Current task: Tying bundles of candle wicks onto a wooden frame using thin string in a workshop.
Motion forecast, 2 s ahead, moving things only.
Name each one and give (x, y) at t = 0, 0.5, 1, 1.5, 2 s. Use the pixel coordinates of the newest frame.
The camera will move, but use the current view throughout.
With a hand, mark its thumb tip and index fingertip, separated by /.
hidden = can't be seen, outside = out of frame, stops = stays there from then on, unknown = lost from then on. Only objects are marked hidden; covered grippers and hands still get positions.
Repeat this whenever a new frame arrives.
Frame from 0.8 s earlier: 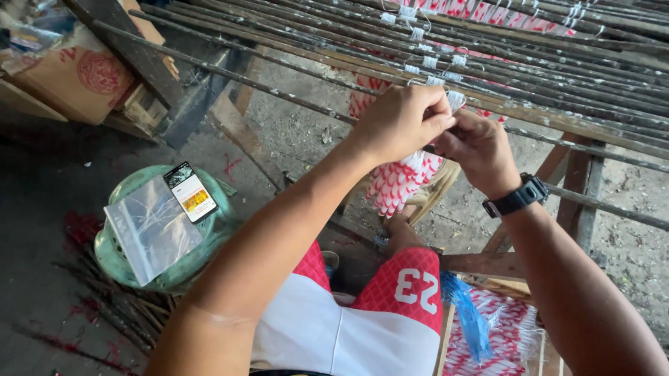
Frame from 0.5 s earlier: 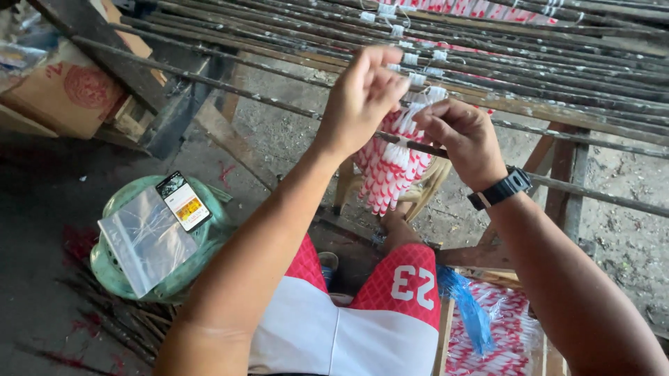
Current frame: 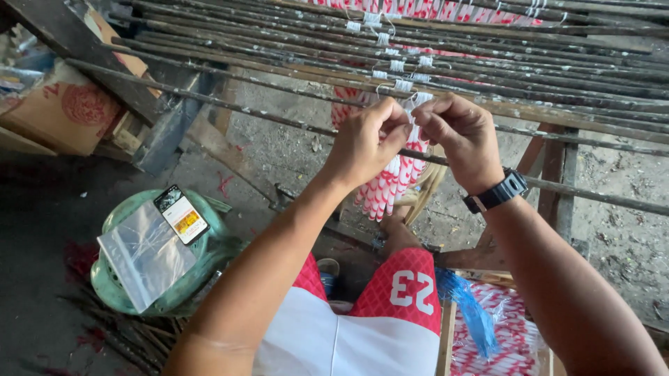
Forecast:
left hand: (409, 129)/(408, 125) (421, 127)/(421, 123) (407, 133)/(414, 127) (421, 126)/(416, 127) (422, 123)/(421, 124)

